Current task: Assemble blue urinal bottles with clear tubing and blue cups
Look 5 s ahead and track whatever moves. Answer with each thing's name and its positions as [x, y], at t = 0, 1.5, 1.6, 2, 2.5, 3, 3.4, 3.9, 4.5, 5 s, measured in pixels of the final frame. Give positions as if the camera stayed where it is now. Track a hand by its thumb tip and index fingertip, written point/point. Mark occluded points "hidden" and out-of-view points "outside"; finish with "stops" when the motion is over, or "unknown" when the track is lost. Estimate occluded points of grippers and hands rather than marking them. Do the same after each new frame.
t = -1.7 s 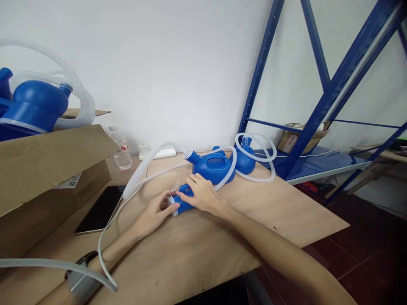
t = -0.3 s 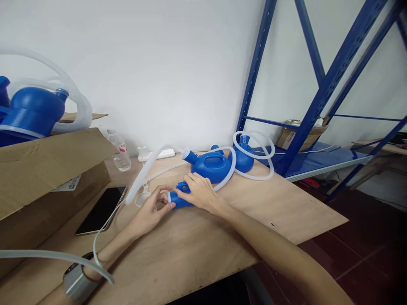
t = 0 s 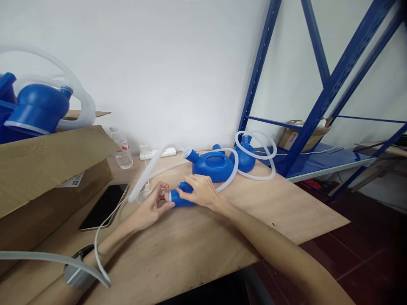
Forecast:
small blue cup with handle: [182, 196] [186, 190] [186, 192] [186, 192] [186, 192] [186, 192] [186, 192] [186, 192] [175, 187] [176, 186]
large blue urinal bottle: [213, 167] [208, 172] [207, 172] [209, 175] [209, 175] [209, 176] [210, 177] [209, 174] [212, 171] [212, 171]
clear corrugated tube with end cap: [143, 175] [143, 175] [143, 175] [128, 178] [119, 191] [107, 208] stops
white plastic rim ring: [170, 197] hidden hidden hidden [153, 193] stops
white plastic rim ring: hidden hidden hidden hidden [184, 160] [187, 160] [187, 160] [170, 173] [150, 188] [154, 182]
left hand: [175, 200]/[169, 194] [178, 179]/[177, 167] [183, 170]/[180, 159] [188, 152]/[187, 153] unknown
right hand: [178, 188]/[184, 187] [197, 152]/[197, 153] [197, 151]/[197, 152] [192, 154]/[196, 145] [194, 154]/[195, 155] [194, 155]/[195, 158] [194, 155]/[194, 158] [197, 154]/[196, 157] [182, 188]/[179, 174] [183, 197]/[185, 166]

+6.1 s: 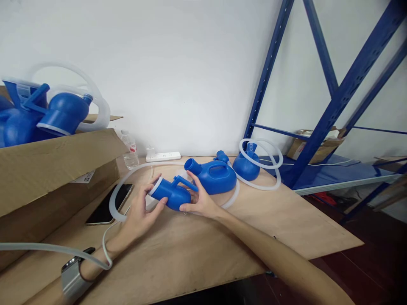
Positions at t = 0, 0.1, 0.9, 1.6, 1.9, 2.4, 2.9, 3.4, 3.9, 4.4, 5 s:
small blue cup with handle: [172, 194] [172, 196] [174, 202] [176, 214] [181, 214] [182, 212] [173, 201] [170, 198] [167, 198] [164, 190] [170, 203]
white plastic rim ring: [156, 186] [155, 189] [157, 197] [158, 213] [161, 215] [161, 217] [152, 200] [148, 200] [145, 200] [141, 191] [145, 201]
left hand: [164, 197]/[158, 189] [165, 199]/[159, 191] [164, 205]/[161, 182] [172, 212]/[170, 201] [176, 213]/[175, 202] [176, 213]/[176, 205] [166, 194]/[163, 190] [163, 194]/[159, 188] [160, 195]/[157, 188] [154, 183]/[151, 183] [159, 194]/[158, 192]
right hand: [179, 210]/[184, 172] [182, 213]/[176, 180] [175, 227]/[173, 185] [186, 192]/[187, 226] [179, 211]/[176, 216] [183, 209]/[190, 211] [188, 198]/[186, 199] [182, 195]/[182, 203] [181, 195]/[179, 200] [185, 193]/[181, 193] [181, 217]/[183, 213]

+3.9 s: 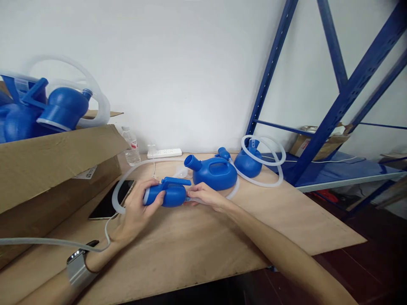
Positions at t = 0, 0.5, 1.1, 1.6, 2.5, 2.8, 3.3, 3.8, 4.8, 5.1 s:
small blue cup with handle: [168, 194] [164, 186] [170, 198] [183, 219] [169, 190] [172, 195] [166, 186] [167, 188] [171, 205] [175, 208]
clear corrugated tube with end cap: [115, 200] [115, 199] [114, 200] [112, 204] [116, 196] [117, 192] stops
white plastic rim ring: [146, 196] [142, 186] [146, 197] hidden hidden hidden hidden hidden hidden hidden
left hand: [161, 191]/[158, 184] [155, 179]/[152, 179] [160, 190]/[159, 188] [167, 240]/[166, 241] [154, 178]/[157, 187] [153, 200]/[161, 192] [150, 180]/[154, 180] [151, 182]/[155, 182] [151, 203]/[161, 197] [154, 217]/[162, 207]
right hand: [182, 191]/[180, 196] [186, 189]/[182, 189] [182, 213]/[184, 209] [197, 220]/[200, 223] [193, 196]/[191, 194] [192, 203]/[193, 206] [180, 200]/[188, 193] [184, 192]/[185, 193] unknown

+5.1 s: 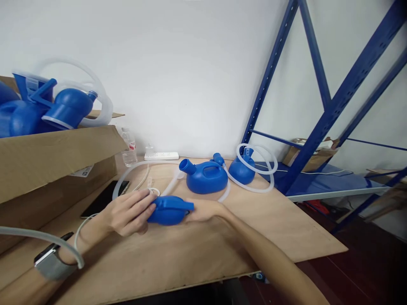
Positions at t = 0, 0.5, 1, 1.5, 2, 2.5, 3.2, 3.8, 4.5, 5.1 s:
small blue cup with handle: [169, 210] [159, 193] [150, 185] [139, 174] [105, 176] [120, 192] [131, 196] [137, 199] [151, 184] [151, 184]
clear corrugated tube with end cap: [116, 191] [114, 181] [121, 174] [129, 219] [127, 213] stops
white plastic rim ring: [153, 192] [153, 192] [153, 192] [153, 192] [152, 193] [181, 154] [181, 161] [181, 162] [180, 164] [177, 167]
white plastic rim ring: hidden hidden hidden [128, 174] [118, 172] hidden hidden hidden hidden hidden
left hand: [148, 217]/[156, 207] [145, 178]/[143, 191] unknown
right hand: [179, 223]/[180, 221] [184, 193]/[181, 190] [191, 219]/[205, 222] [178, 197]/[169, 183] [150, 198]/[157, 198] [183, 159]/[183, 160] [177, 167]/[179, 163] [178, 164]/[179, 157] [191, 176]/[189, 158] [185, 171]/[198, 170]

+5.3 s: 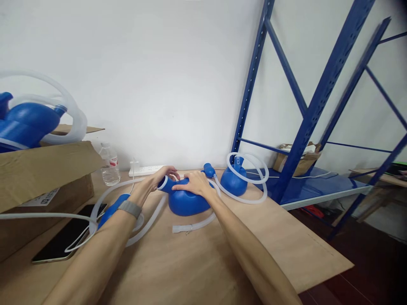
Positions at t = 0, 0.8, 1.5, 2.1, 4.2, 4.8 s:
small blue cup with handle: [114, 209] [114, 209] [113, 218] [126, 209] [154, 224] [155, 223]
large blue urinal bottle: [188, 198] [191, 197] [193, 195] [196, 193] stops
clear plastic lid with strap: [138, 222] [133, 204] [128, 189] [128, 180] [156, 198] [160, 199]
right hand: [171, 187]/[186, 185] [175, 186]/[188, 183] [178, 182]/[187, 177] [140, 218]/[148, 187] [160, 213]/[157, 205] [165, 216]/[157, 201]

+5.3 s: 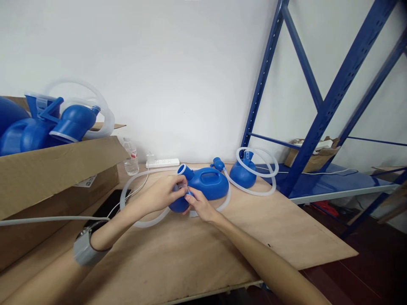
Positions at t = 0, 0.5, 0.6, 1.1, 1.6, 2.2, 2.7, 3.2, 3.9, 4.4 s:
small blue cup with handle: [179, 202] [178, 209] [179, 212] [187, 202] [185, 204] [150, 178] [152, 185] stops
clear corrugated tube with end cap: [123, 202] [123, 202] [123, 202] [123, 202] [123, 202] [123, 202] [123, 202] [122, 203] [120, 184] [124, 191]
clear plastic lid with strap: [179, 187] [182, 194] [183, 197] [182, 191] [175, 194] [134, 176] [140, 189] [140, 187] [140, 187] hidden
left hand: [188, 187]/[184, 192] [181, 191]/[180, 195] [181, 191]/[181, 195] [179, 186]/[179, 194] [184, 190]/[183, 191] [150, 173]/[142, 170] [153, 188]/[149, 178] [183, 184]/[184, 172] [166, 160]/[164, 165] [179, 166]/[173, 170]
right hand: [183, 194]/[175, 191] [181, 197]/[177, 200] [180, 195]/[178, 201] [180, 198]/[178, 191] [184, 197]/[192, 190] [177, 204]/[177, 187] [179, 208]/[175, 196] [197, 185]/[198, 170] [200, 185]/[202, 172] [199, 186]/[201, 173]

